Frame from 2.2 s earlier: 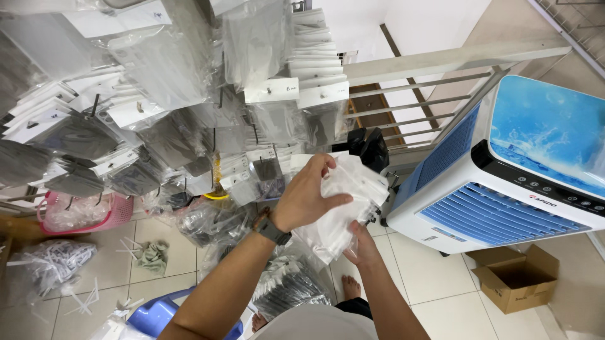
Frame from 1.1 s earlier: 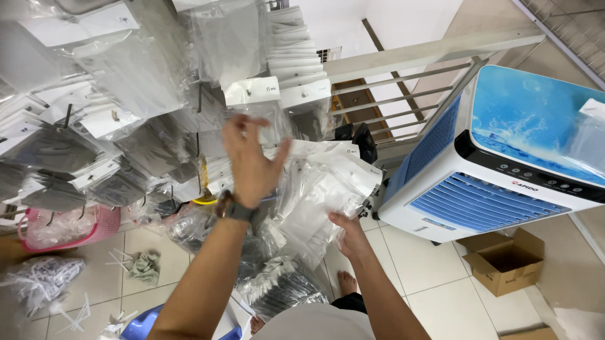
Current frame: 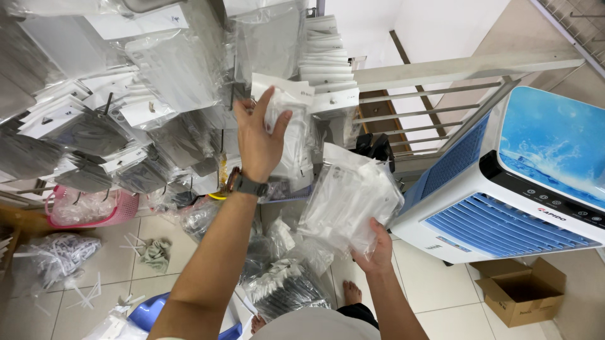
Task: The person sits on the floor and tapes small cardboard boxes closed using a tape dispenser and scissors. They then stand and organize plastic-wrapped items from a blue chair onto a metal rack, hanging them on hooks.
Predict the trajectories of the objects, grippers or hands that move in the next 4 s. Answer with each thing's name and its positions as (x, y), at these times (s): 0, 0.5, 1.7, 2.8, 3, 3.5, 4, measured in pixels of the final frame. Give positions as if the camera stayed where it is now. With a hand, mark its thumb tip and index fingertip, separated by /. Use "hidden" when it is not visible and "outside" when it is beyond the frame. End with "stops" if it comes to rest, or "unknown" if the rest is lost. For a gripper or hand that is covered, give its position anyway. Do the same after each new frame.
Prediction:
first bundle of packaged clear phone cases: (350, 200) (353, 196) (352, 193) (352, 196) (351, 196) (360, 189) (358, 186)
packaged clear phone case: hidden hidden hidden (302, 136) (283, 124) (282, 103) hidden
packaged clear phone case: hidden hidden hidden hidden hidden (312, 161) (286, 124)
left hand: (294, 119)/(277, 93) (293, 121)/(273, 101) (330, 159)/(315, 144) (292, 121)/(287, 110) (271, 101)/(272, 87) (303, 134)/(302, 128) (271, 99)/(269, 86)

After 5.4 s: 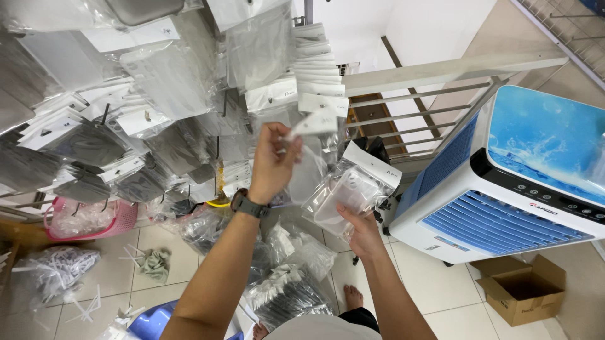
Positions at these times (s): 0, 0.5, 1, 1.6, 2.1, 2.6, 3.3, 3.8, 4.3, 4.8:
first bundle of packaged clear phone cases: (354, 189) (348, 195) (339, 192) (331, 190) (346, 186) hidden hidden hidden hidden hidden
packaged clear phone case: (307, 156) (276, 132) (277, 131) (281, 125) hidden hidden hidden hidden hidden hidden
packaged clear phone case: hidden hidden hidden (331, 190) (277, 132) (279, 128) hidden hidden hidden hidden
packaged clear phone case: hidden hidden hidden hidden (346, 186) (342, 199) (277, 133) (280, 118) hidden hidden
large clear plastic bag: (117, 330) (117, 330) (117, 330) (117, 330) (117, 330) (117, 330) (117, 330) (117, 330) (117, 330) outside
left hand: (296, 139)/(284, 128) (267, 112)/(262, 99) (263, 97)/(264, 99) (277, 121)/(267, 105) (260, 108)/(266, 100) (270, 116)/(264, 100) (261, 104)/(267, 96) (271, 112)/(235, 96) (271, 153)/(239, 136) outside
right hand: (341, 208)/(344, 193) (334, 212)/(338, 195) (325, 213)/(330, 197) (314, 211)/(321, 189) (335, 193)/(334, 187) (352, 187)/(327, 184) (320, 225)/(310, 224) (372, 268)/(369, 269) (359, 261)/(357, 262) (235, 309)/(239, 305)

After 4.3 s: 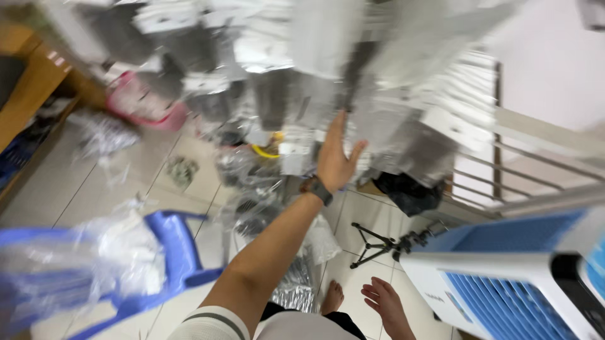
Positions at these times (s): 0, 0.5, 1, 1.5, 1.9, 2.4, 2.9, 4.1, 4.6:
large clear plastic bag: (95, 260) (22, 274) (72, 270) (104, 277) (94, 277) (25, 279) (136, 261) stops
second bundle of packaged clear phone cases: hidden hidden hidden hidden (132, 272) outside (168, 202) (405, 220) (394, 208)
packaged clear phone case: hidden hidden hidden hidden hidden hidden hidden (384, 122) (391, 109)
left hand: (363, 145)/(341, 112) (110, 261)/(56, 266) (151, 302)/(159, 290) (169, 277)/(158, 268) (145, 272)/(143, 267) outside (156, 262)/(141, 222) (368, 125)/(385, 86) (395, 153)/(392, 141)
right hand: (376, 281)/(371, 279) (246, 262)/(249, 259) (146, 268)/(151, 261) (146, 292)/(149, 291) (128, 285)/(132, 281) (92, 283)/(96, 267) (174, 233)/(187, 213) (400, 232)/(398, 220) (402, 218)/(393, 207)

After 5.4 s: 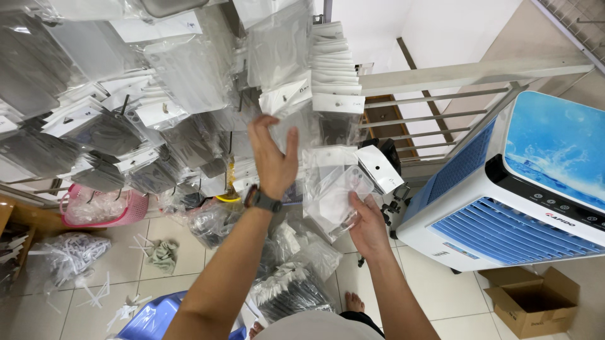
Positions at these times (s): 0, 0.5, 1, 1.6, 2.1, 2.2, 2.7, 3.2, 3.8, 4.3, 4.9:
large clear plastic bag: outside outside outside outside outside outside outside outside outside (161, 334) outside
second bundle of packaged clear phone cases: (348, 189) (350, 194) (343, 202) (325, 187) hidden hidden hidden hidden hidden hidden hidden
packaged clear phone case: hidden (316, 183) (290, 122) (291, 116) hidden hidden hidden hidden hidden hidden hidden
packaged clear phone case: hidden hidden (343, 202) (325, 187) (293, 128) (294, 129) (290, 115) hidden hidden hidden hidden
third bundle of packaged clear phone cases: outside outside outside outside outside outside outside outside outside (225, 305) hidden
left hand: (295, 130)/(282, 118) (304, 156)/(311, 154) (276, 95)/(285, 91) (299, 131)/(287, 128) (273, 97)/(280, 87) (276, 101)/(281, 90) (291, 104)/(262, 93) (188, 298)/(155, 302) outside outside/(223, 325) outside
right hand: (354, 194)/(350, 182) (356, 199)/(356, 184) (347, 203)/(347, 190) (330, 190)/(333, 173) (325, 204)/(336, 179) (328, 210)/(337, 187) (329, 231)/(333, 212) (302, 271)/(303, 263) outside outside outside

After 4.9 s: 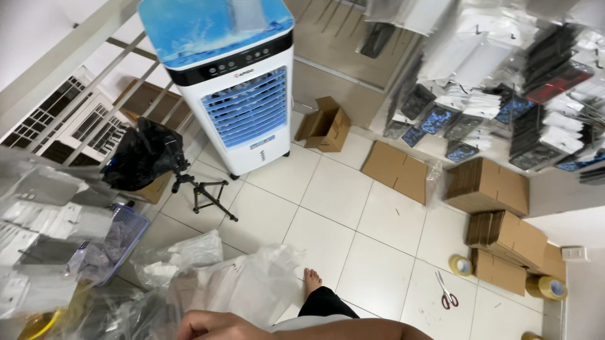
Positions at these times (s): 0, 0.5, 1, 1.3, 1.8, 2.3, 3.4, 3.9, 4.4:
large clear plastic bag: (241, 288) (305, 276) (296, 254) (287, 228) (273, 187) (269, 164) (289, 171) (289, 164) (298, 164)
third bundle of packaged clear phone cases: hidden hidden hidden hidden (301, 161) (297, 128) (271, 101) (231, 109) (213, 86)
left hand: (258, 320)/(254, 293) (332, 278)/(333, 251) (306, 244)/(307, 209) (267, 157)/(276, 160) (278, 139)/(283, 140) (276, 132)/(275, 92) (252, 105)/(262, 81) (230, 129)/(236, 127) (212, 116)/(208, 113)
right hand: outside (275, 282)/(260, 269) (329, 215)/(316, 215) (329, 168)/(307, 182) (326, 134)/(312, 127) (312, 82)/(315, 75) (343, 72)/(333, 84) (375, 83)/(361, 84) (402, 118)/(359, 123)

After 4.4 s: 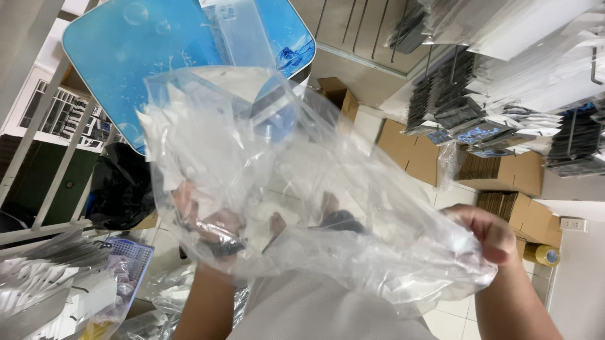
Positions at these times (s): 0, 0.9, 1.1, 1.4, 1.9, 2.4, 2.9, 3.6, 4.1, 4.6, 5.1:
large clear plastic bag: (317, 194) (329, 175) (329, 175) (329, 175) (329, 175) (329, 175) (329, 175) hidden hidden hidden hidden
third bundle of packaged clear phone cases: (208, 142) (285, 157) (287, 149) (193, 80) (183, 57) (280, 59) (374, 78) (422, 122) (411, 130) (403, 120) (430, 116)
packaged clear phone case: hidden hidden hidden hidden hidden hidden (340, 67) outside outside stops
packaged clear phone case: hidden hidden hidden hidden hidden hidden hidden hidden hidden (397, 39) (390, 72)
left hand: (219, 193)/(211, 184) (260, 190)/(252, 161) (263, 178)/(249, 137) (166, 103)/(162, 72) (103, 33)/(105, 40) (155, 30)/(113, 12) (342, 78)/(326, 54) outside (439, 7)/outside (387, 19)/(382, 20) (430, 112)/(444, 83)
right hand: (499, 245)/(428, 226) (343, 218)/(331, 152) (321, 193)/(327, 144) (253, 74)/(256, 63) (198, 57)/(217, 53) (300, 83)/(306, 71) (414, 115)/(374, 95) (427, 140)/(417, 131) (421, 155)/(412, 139) (411, 136)/(400, 125) (411, 139)/(412, 123)

